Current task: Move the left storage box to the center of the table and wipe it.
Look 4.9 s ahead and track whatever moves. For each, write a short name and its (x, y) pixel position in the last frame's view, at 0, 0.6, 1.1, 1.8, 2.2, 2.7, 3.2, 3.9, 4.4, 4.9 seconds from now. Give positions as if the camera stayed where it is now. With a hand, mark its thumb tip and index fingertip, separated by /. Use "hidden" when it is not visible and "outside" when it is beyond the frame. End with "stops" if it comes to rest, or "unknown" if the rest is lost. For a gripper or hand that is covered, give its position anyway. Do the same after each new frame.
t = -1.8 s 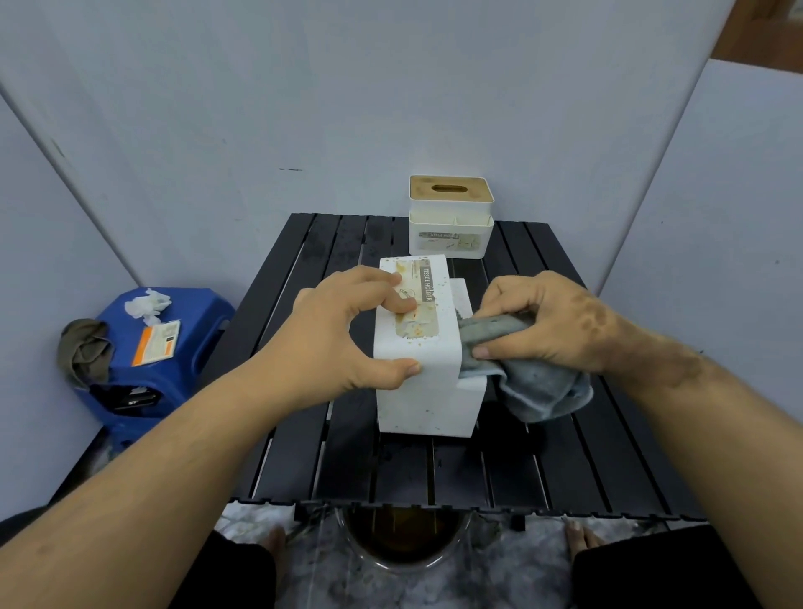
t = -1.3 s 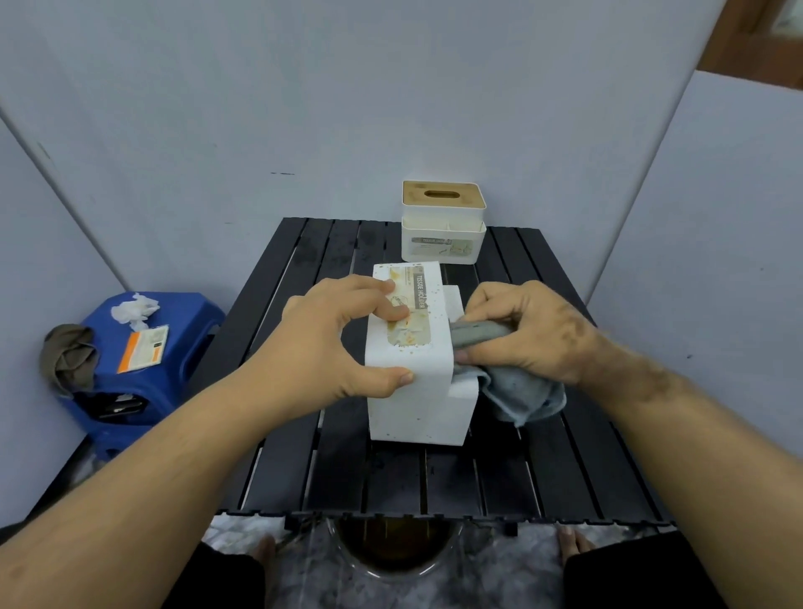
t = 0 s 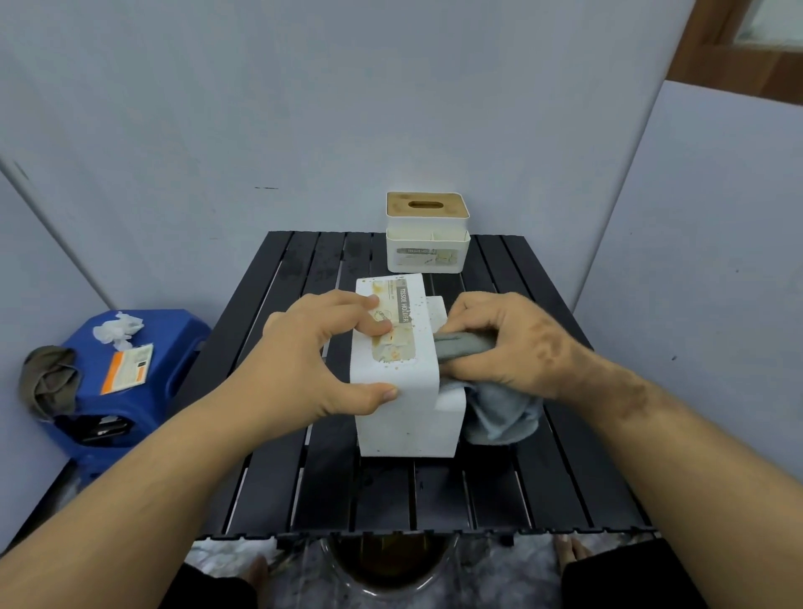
grey cloth: (494, 392) (491, 370) (489, 356) (477, 362) (475, 362) (474, 360) (481, 349) (469, 348) (476, 356) (519, 370)
right hand: (439, 370)/(434, 350) (441, 323)/(443, 318) (432, 325)/(433, 307) (420, 317)/(422, 306) (438, 312)/(439, 311) (440, 305)/(434, 308) (447, 301)/(443, 294) (438, 311)/(432, 313) (435, 311)/(432, 310) (472, 354)/(462, 339)

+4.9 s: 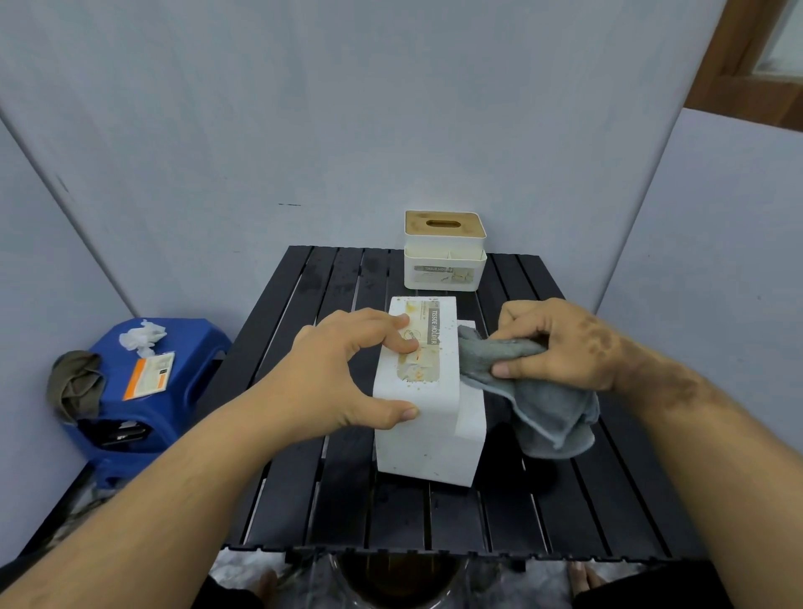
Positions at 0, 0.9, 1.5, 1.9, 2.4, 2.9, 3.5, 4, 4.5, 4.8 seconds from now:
grey cloth: (537, 392) (507, 422) (504, 428) (528, 432) (543, 393) (521, 380) (510, 374) (533, 376) (516, 396) (596, 406)
right hand: (490, 374)/(481, 359) (464, 388)/(461, 368) (449, 393)/(450, 374) (469, 404)/(468, 386) (508, 364)/(513, 351) (492, 338)/(503, 338) (485, 336)/(477, 329) (500, 332)/(518, 340) (478, 351)/(473, 347) (562, 367)/(555, 353)

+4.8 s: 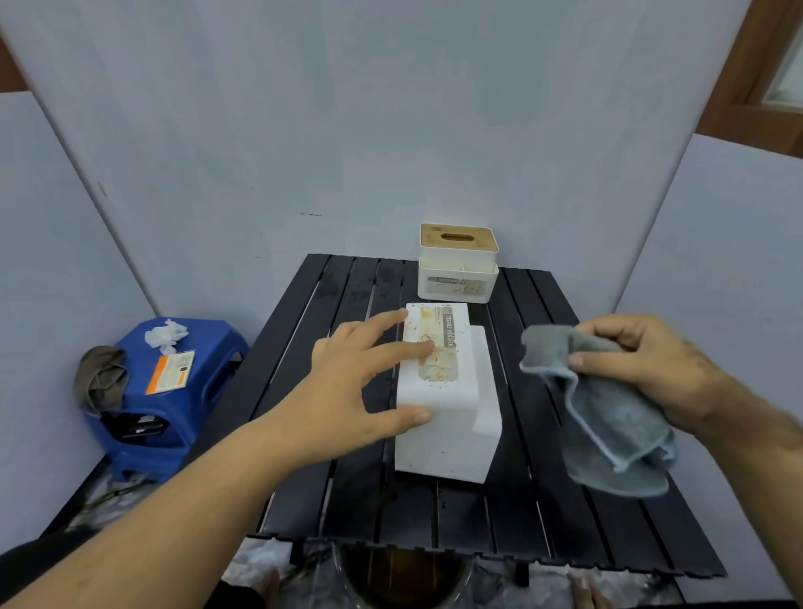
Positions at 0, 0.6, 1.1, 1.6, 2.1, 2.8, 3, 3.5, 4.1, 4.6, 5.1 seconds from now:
grey cloth: (600, 412) (492, 359) (469, 332) (471, 317) (456, 304) (504, 376) (505, 379) (506, 364) (457, 358) (497, 350) (462, 359)
left hand: (428, 415)/(434, 347) (416, 401)/(407, 380) (414, 399)/(407, 382) (422, 399)/(413, 378) (434, 393)/(419, 373) (418, 386)/(396, 349) (468, 408)/(400, 367) (456, 401)/(405, 365) (452, 402)/(406, 369) (454, 407)/(413, 359) (458, 406)/(415, 366)
right hand: (568, 372)/(562, 361) (455, 306)/(475, 299) (440, 313)/(445, 299) (432, 293)/(436, 289) (429, 287)/(431, 284) (467, 329)/(469, 315) (464, 331)/(469, 315) (466, 318)/(474, 303) (413, 346)/(415, 329) (452, 307)/(458, 294) (423, 342)/(425, 324)

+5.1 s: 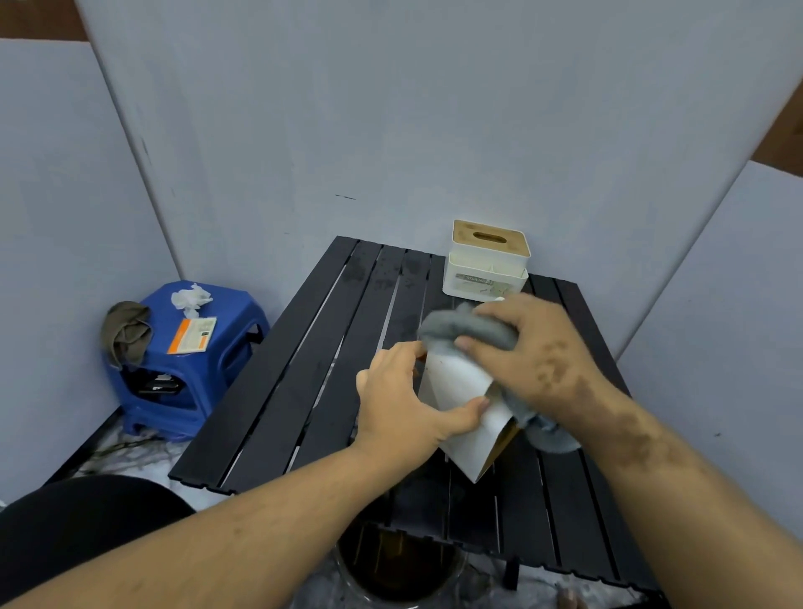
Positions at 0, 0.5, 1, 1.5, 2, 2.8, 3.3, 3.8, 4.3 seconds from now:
white storage box: (474, 387) (478, 388) (479, 388) (485, 388) (485, 391) (493, 392) (494, 393) (517, 401) (519, 402)
grey cloth: (496, 359) (494, 377) (527, 375) (541, 358) (527, 359) (543, 355) (548, 399) (635, 435) (605, 457)
left hand: (489, 405)/(446, 360) (491, 405)/(451, 356) (492, 406)/(448, 354) (494, 409)/(451, 354) (496, 410)/(451, 358) (484, 379)/(458, 336) (478, 394)/(468, 363) (508, 410)/(499, 382) (484, 385)/(488, 369)
right hand: (458, 338)/(461, 320) (461, 375)/(460, 349) (485, 330)/(490, 314) (505, 315)/(510, 304) (495, 324)/(500, 313) (517, 312)/(527, 297) (504, 360)/(508, 339) (582, 387)/(591, 374) (561, 398)/(574, 394)

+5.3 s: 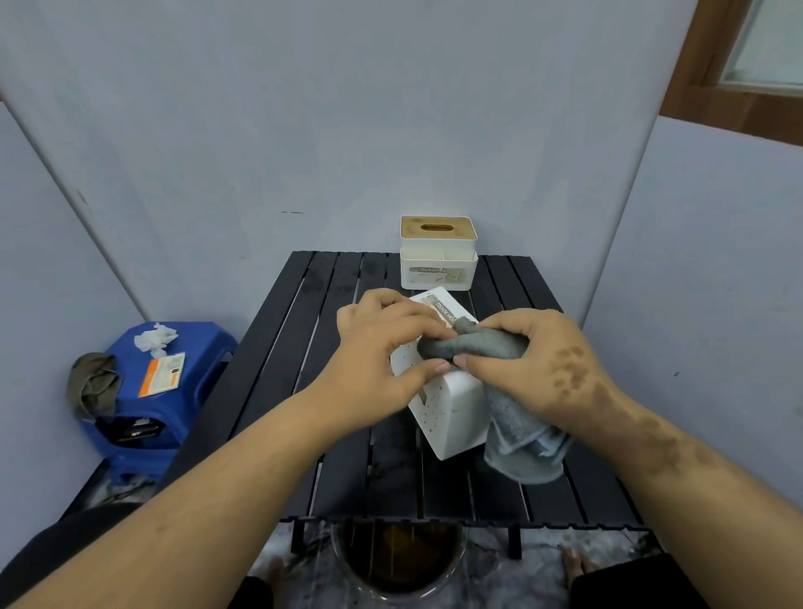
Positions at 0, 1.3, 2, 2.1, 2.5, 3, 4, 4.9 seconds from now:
white storage box: (447, 374) (453, 373) (459, 375) (458, 372) (474, 382) (454, 358) (430, 364) (426, 366)
grey cloth: (509, 404) (543, 395) (570, 404) (610, 393) (606, 418) (548, 392) (505, 346) (431, 319)
left hand: (450, 362)/(453, 334) (422, 366)/(485, 320) (417, 353)/(480, 310) (422, 357)/(486, 310) (470, 403)/(526, 343) (427, 371)/(416, 297) (454, 410)/(395, 353) (460, 406)/(400, 359)
right hand: (455, 357)/(462, 342) (495, 356)/(496, 342) (546, 384)/(535, 368) (587, 370)/(573, 358) (558, 392)/(558, 354) (521, 350)/(519, 308) (474, 303)/(452, 297) (413, 303)/(408, 300)

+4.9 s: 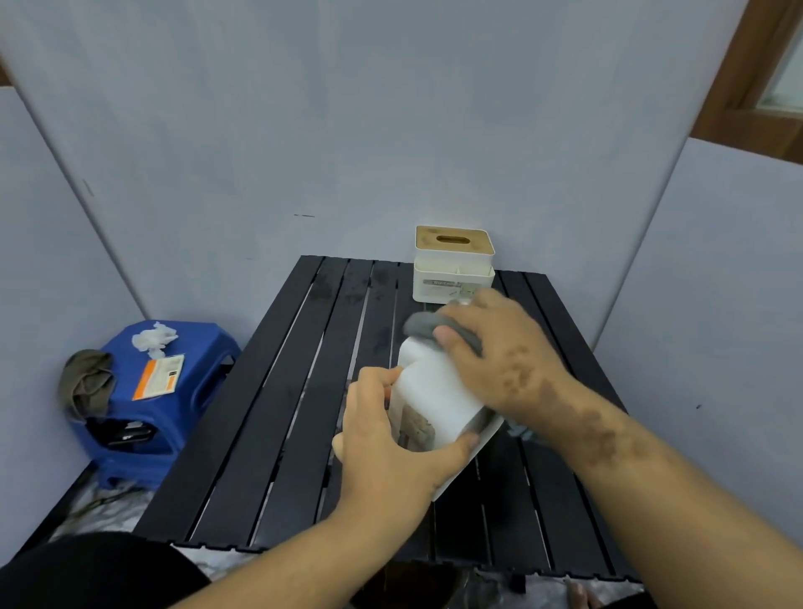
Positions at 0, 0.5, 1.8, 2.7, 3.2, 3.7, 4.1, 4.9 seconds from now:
white storage box: (452, 396) (450, 398) (459, 400) (467, 400) (465, 398) (467, 401) (468, 402) (461, 399)
grey cloth: (454, 342) (465, 365) (557, 389) (541, 367) (512, 348) (444, 342) (452, 334) (539, 387)
right hand: (436, 323)/(429, 319) (442, 347)/(422, 336) (533, 357)/(506, 348) (516, 328)/(500, 313) (496, 318)/(486, 310) (430, 333)/(415, 323) (450, 336)/(437, 319) (509, 354)/(488, 334)

